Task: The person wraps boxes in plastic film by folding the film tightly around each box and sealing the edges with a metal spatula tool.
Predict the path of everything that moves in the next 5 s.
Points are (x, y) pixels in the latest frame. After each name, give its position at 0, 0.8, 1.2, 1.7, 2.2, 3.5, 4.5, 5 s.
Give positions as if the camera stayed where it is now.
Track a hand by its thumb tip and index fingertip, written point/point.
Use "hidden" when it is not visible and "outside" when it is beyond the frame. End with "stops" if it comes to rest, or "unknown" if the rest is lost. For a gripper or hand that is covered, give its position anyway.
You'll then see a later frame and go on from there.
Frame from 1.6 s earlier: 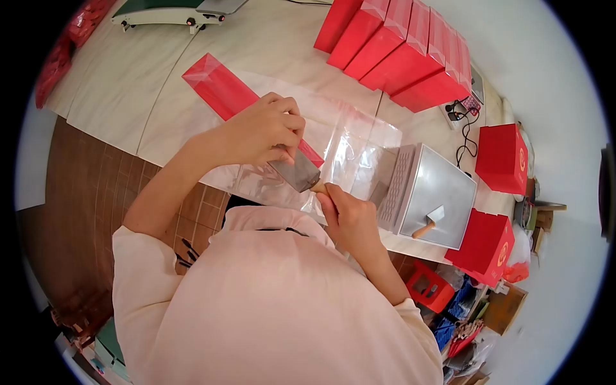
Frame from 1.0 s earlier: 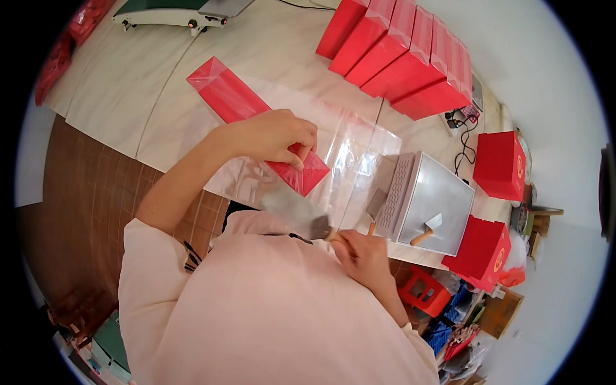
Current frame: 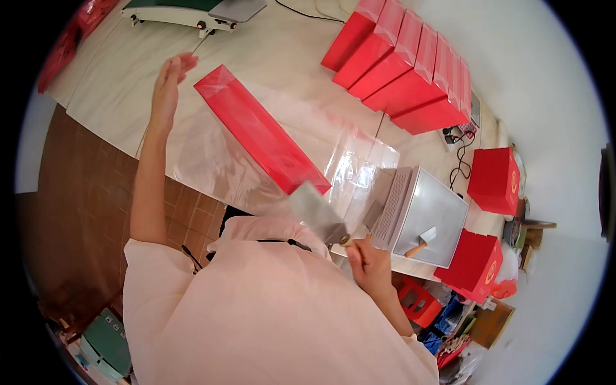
red gift box wrapped in film: (262, 133) (256, 125) (256, 125) (257, 133) (252, 130) (253, 143) (258, 153) (256, 145)
metal spatula with wooden handle: (330, 227) (261, 173) (270, 174) (313, 173) (270, 168) (244, 117) (380, 222) (416, 219)
left hand: (174, 56)/(190, 54) (186, 62)/(231, 66) (183, 66)/(227, 68) (183, 66)/(225, 69) (184, 69)/(226, 70) (200, 73)/(222, 80) (194, 76)/(208, 73) (270, 190)/(282, 173)
right hand: (345, 246)/(351, 245) (274, 193)/(286, 194) (284, 196)/(293, 196) (325, 194)/(337, 205) (285, 182)/(297, 182) (251, 129)/(267, 129) (385, 239)/(385, 247) (407, 221)/(407, 227)

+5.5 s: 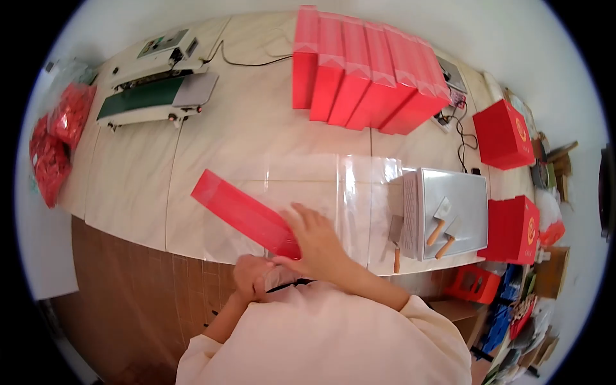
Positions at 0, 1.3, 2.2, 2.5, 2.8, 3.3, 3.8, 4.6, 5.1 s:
red gift box wrapped in film: (250, 217) (281, 56) (289, 68) stops
red gift box with gold emblem: (526, 230) (526, 230) (526, 230) (526, 230) (526, 230) (526, 230) (526, 230) (511, 252) (512, 249)
left hand: (268, 277)/(274, 271) (184, 199)/(181, 189) (186, 193)/(183, 186) (215, 186)/(208, 179) (328, 201)/(323, 185) (475, 241)/(478, 232) (509, 248)/(506, 233) (509, 257)/(500, 244) (508, 274)/(502, 253)
right hand: (282, 246)/(286, 204) (282, 36)/(295, 18) (340, 298)/(345, 290) (348, 327)/(350, 326) (370, 338)/(371, 336) (407, 318)/(407, 318) (512, 294)/(511, 294) (518, 279)/(513, 273) (528, 262)/(519, 254)

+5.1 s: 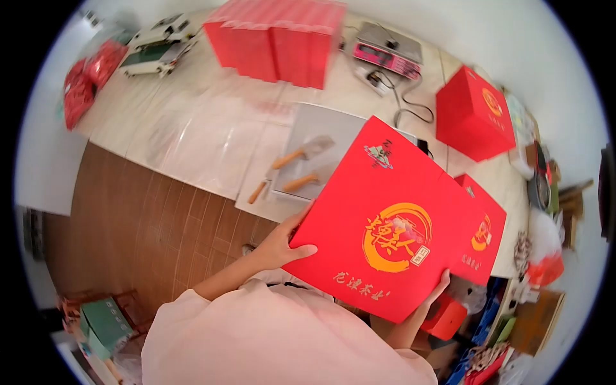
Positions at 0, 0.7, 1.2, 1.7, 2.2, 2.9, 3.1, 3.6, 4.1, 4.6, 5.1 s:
red gift box with gold emblem: (387, 223) (380, 224) (394, 224) (407, 239) (412, 228) (403, 219) (400, 225) (402, 236) (403, 228) stops
clear plastic film sheet: (202, 140) (202, 140) (202, 140) (244, 213) (254, 248) (264, 260) (269, 255) (246, 286) (233, 327) outside (261, 309)
left hand: (318, 252)/(315, 205) (318, 267)/(310, 248) (266, 200)/(253, 183) (206, 228)/(196, 241) (213, 255)/(217, 258) (231, 289)/(233, 293) (231, 297)/(233, 295) (211, 296)/(216, 292) (231, 318)/(225, 324) (192, 282)/(170, 265) (228, 237)/(227, 230)
right hand: (449, 270)/(433, 251) (462, 240)/(449, 212) (474, 269)/(484, 228) (465, 289)/(489, 258) (460, 274)/(512, 216) (453, 272)/(507, 212) (445, 285)/(506, 220) (392, 375)/(472, 370) (248, 318)/(248, 307) (311, 328)/(314, 330) (284, 337)/(298, 316)

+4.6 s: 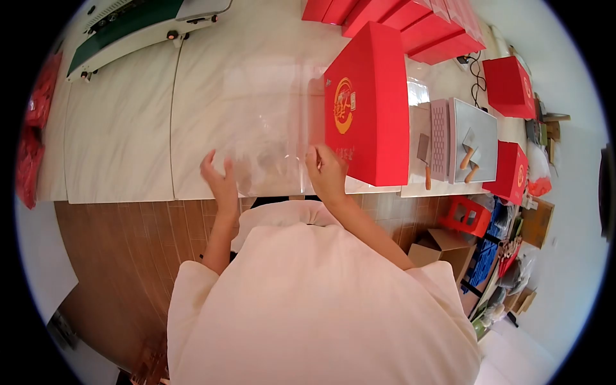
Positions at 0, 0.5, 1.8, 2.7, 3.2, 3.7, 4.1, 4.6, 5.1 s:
red gift box with gold emblem: (364, 106) (364, 106) (364, 106) (364, 106) (371, 110) (375, 110) (373, 111) (369, 109) (368, 122)
clear plastic film sheet: (274, 130) (278, 128) (333, 111) (354, 83) (343, 97) (337, 97) (333, 99) (326, 101) (305, 110)
left hand: (229, 158)/(212, 152) (252, 127)/(248, 133) (353, 21)/(344, 1) (401, 16)/(385, 22) (396, 18)/(380, 25) (363, 12)/(346, 2) (398, 171)/(397, 129) (399, 171)/(401, 137) (305, 123)/(312, 122)
right hand: (310, 151)/(312, 155) (295, 176)/(303, 162) (387, 163)/(395, 174) (404, 169)/(407, 175) (371, 105)/(406, 70) (376, 104)/(409, 74) (398, 94)/(412, 70) (372, 81)/(394, 51) (373, 104)/(398, 63)

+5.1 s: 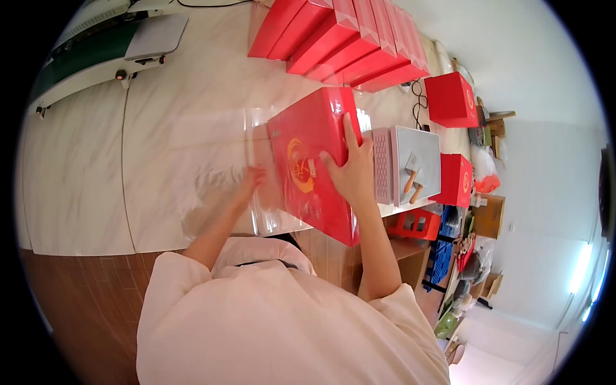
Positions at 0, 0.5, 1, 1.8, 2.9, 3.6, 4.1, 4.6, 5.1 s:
red gift box with gold emblem: (316, 164) (302, 233) (312, 238) (300, 248) (296, 236) (292, 225) (296, 204) stops
clear plastic film sheet: (260, 173) (304, 184) (297, 201) (289, 207) (293, 194) (301, 194) (309, 186) (309, 193) (310, 184)
left hand: (254, 169)/(261, 165) (228, 147)/(238, 166) (278, 169)/(267, 158) (239, 174)/(236, 175) (272, 149)/(270, 139) (297, 161)/(305, 160) (293, 169)/(292, 168) (290, 173)/(289, 174) (285, 166)/(283, 166)
right hand: (324, 157)/(349, 116) (290, 254)/(272, 220) (300, 252)/(281, 231) (282, 264)/(257, 255) (272, 255)/(249, 238) (280, 249)/(253, 222) (277, 226)/(266, 202) (299, 167)/(284, 153) (368, 160)/(369, 159)

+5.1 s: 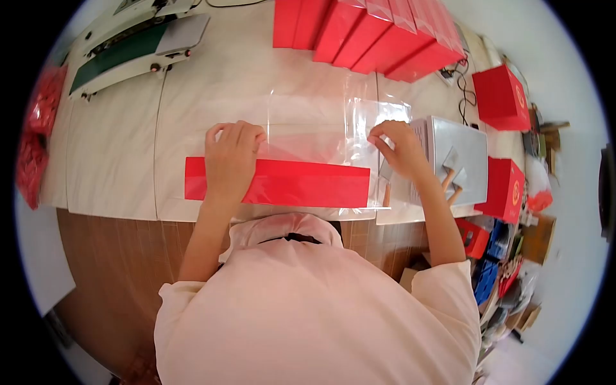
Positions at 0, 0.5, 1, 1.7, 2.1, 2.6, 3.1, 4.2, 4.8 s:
red gift box with gold emblem: (279, 182) (285, 183) (280, 181) (275, 181) (276, 176) (273, 185) (263, 180) (260, 177) (276, 181)
clear plastic film sheet: (294, 159) (295, 171) (294, 172) (276, 170) (286, 163) (283, 177) (265, 172) (260, 169) (276, 173)
left hand: (260, 136)/(257, 135) (248, 154)/(245, 154) (245, 159)/(241, 158) (247, 164)/(246, 160) (244, 147)/(240, 146) (232, 163)/(229, 161) (164, 135)/(168, 119) (177, 132)/(181, 154) (181, 151)/(185, 165)
right hand: (373, 140)/(374, 138) (357, 181)/(357, 178) (396, 175)/(396, 171) (275, 173)/(268, 149) (361, 151)/(364, 150) (348, 200)/(350, 193) (304, 206)/(294, 176) (304, 208)/(285, 185) (315, 210)/(307, 183)

